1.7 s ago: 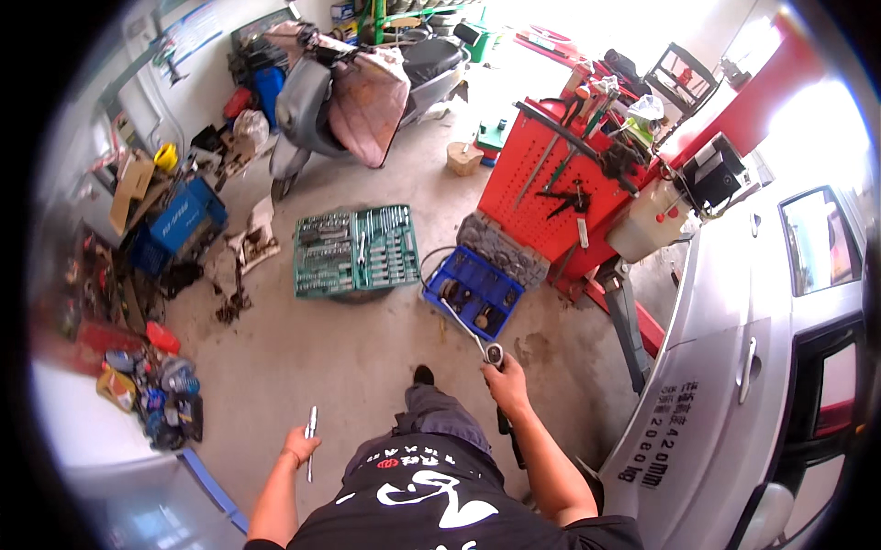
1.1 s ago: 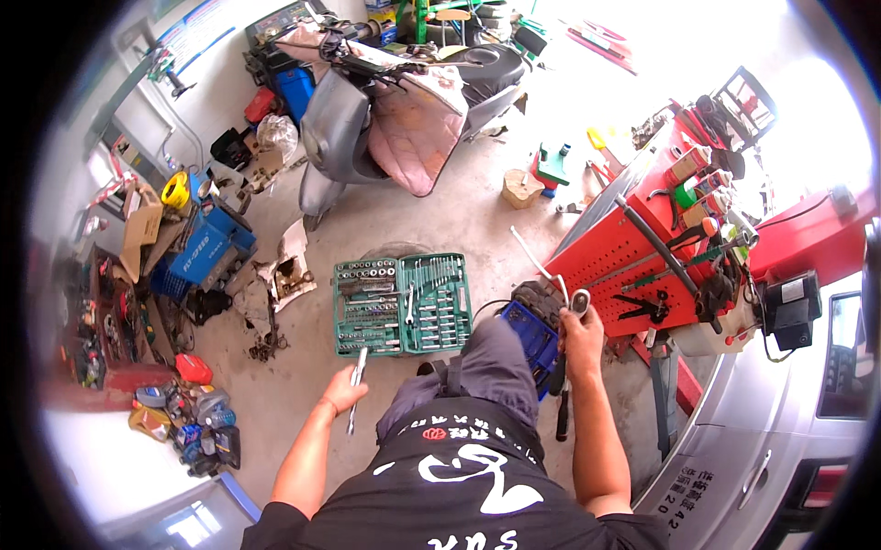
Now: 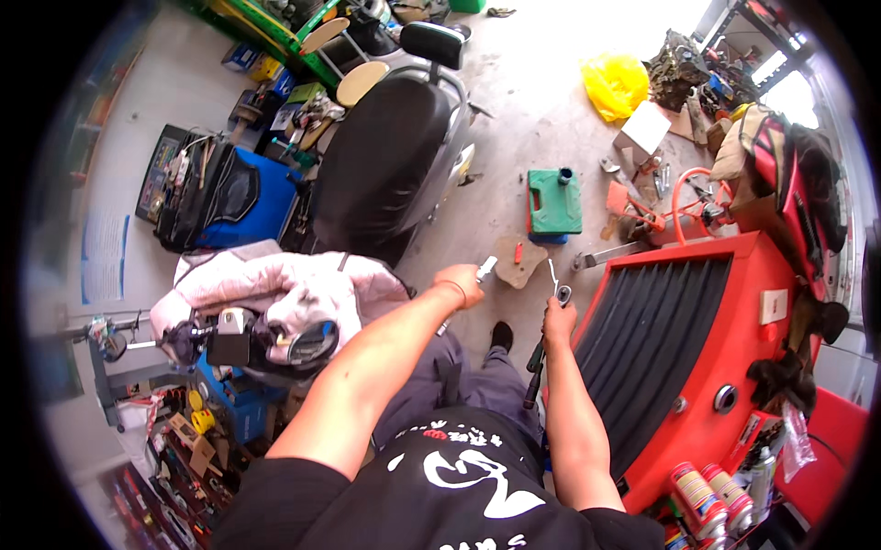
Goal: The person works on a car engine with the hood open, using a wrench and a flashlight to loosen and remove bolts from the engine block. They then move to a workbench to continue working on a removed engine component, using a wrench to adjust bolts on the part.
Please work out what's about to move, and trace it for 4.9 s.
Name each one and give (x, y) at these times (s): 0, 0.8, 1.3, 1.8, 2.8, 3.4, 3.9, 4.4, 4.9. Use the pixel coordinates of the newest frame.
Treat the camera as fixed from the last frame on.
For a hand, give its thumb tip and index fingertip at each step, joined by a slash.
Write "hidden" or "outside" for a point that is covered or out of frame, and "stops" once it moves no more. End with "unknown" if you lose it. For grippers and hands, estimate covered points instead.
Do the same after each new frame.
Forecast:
ratchet wrench with dark handle: (544, 348) (640, 88) (640, 82) (642, 65) (608, 53) (665, 29) (703, 45) (700, 50) (701, 54)
chrome extension bar with socket: (465, 293) (538, 39) outside outside (624, 38) (670, 40) (697, 44) (696, 48) (696, 51)
thin bent metal pickup rod with black handle: (555, 280) (636, 81) (628, 86) (635, 80) (608, 74) stops
small bunch of spark plugs: hidden hidden hidden hidden hidden (668, 37) outside (657, 14) (679, 34)
left hand: (474, 290)/(473, 280) (546, 36)/(543, 40) outside/(556, 3) outside/(620, 1) (627, 40)/(624, 42) (672, 37)/(666, 38) (641, 1)/(639, 7) (661, 16)/(660, 21) (681, 34)/(682, 37)
right hand: (554, 296)/(556, 303) (642, 65)/(644, 71) (641, 69)/(641, 76) (641, 60)/(642, 67) (616, 59)/(612, 58) (664, 25)/(661, 31) (698, 42)/(700, 44) (696, 46)/(698, 50) (699, 50)/(703, 57)

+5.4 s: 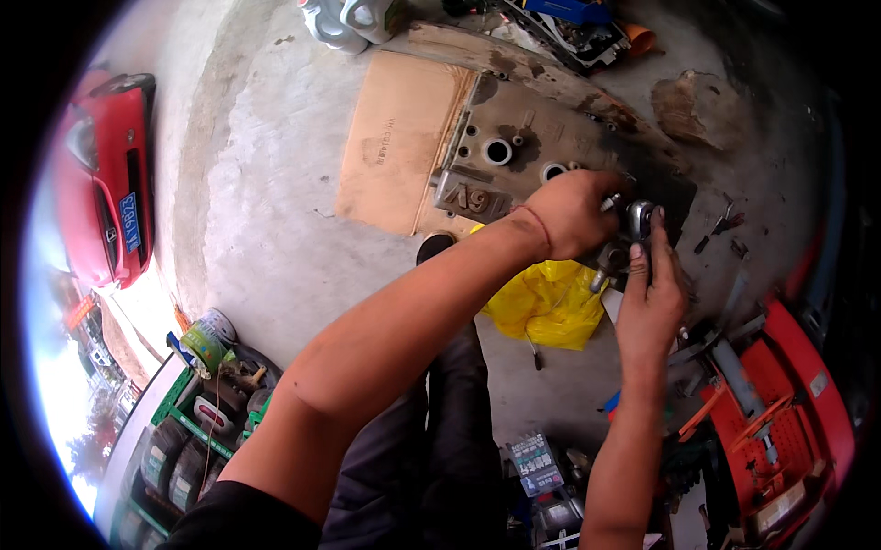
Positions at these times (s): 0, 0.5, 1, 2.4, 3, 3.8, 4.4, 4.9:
ratchet wrench with dark handle: (643, 241) (631, 285) (628, 297) (616, 274) (689, 243) (644, 268) (662, 381) hidden
chrome extension bar with socket: (618, 206) hidden hidden (620, 205) (662, 226) (648, 206) (637, 191) (628, 173)
small bunch of spark plugs: hidden hidden hidden hidden (412, 115) (410, 124) (409, 133) (409, 133)
left hand: (616, 217)/(628, 191) (650, 222)/(643, 207) (647, 238)/(624, 238) (389, 208)/(403, 203) (422, 119)/(421, 105) (614, 209)/(624, 194) (618, 215)/(622, 177) (617, 187)/(631, 179)
right hand: (640, 251)/(656, 214) (630, 246)/(654, 217) (649, 346)/(650, 338) (554, 319)/(575, 303) (692, 256)/(702, 212) (649, 225)/(647, 237) (692, 386)/(660, 354) (468, 298)/(456, 299)

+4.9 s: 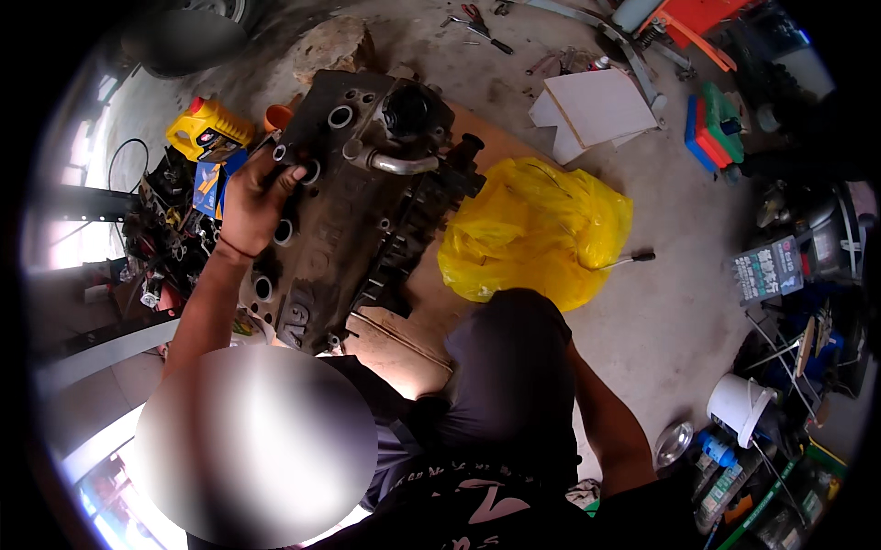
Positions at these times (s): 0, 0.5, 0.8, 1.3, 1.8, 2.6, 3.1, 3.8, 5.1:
chrome extension bar with socket: (286, 158) (310, 159) (322, 146) hidden hidden hidden hidden hidden hidden
left hand: (301, 167)/(298, 153) (323, 175)/(309, 162) (333, 161)/(317, 149) (314, 176)/(304, 162) (310, 171)/(300, 157) (301, 172)/(297, 150) (304, 180)/(303, 160) (305, 170)/(276, 140) (276, 195)/(241, 148)
right hand: (537, 327)/(538, 341) (531, 289)/(537, 291) (329, 155)/(346, 127) (288, 177)/(291, 161) (293, 168)/(294, 161) (273, 165)/(275, 143) (283, 167)/(287, 163) (272, 166)/(275, 155) (280, 189)/(276, 175)

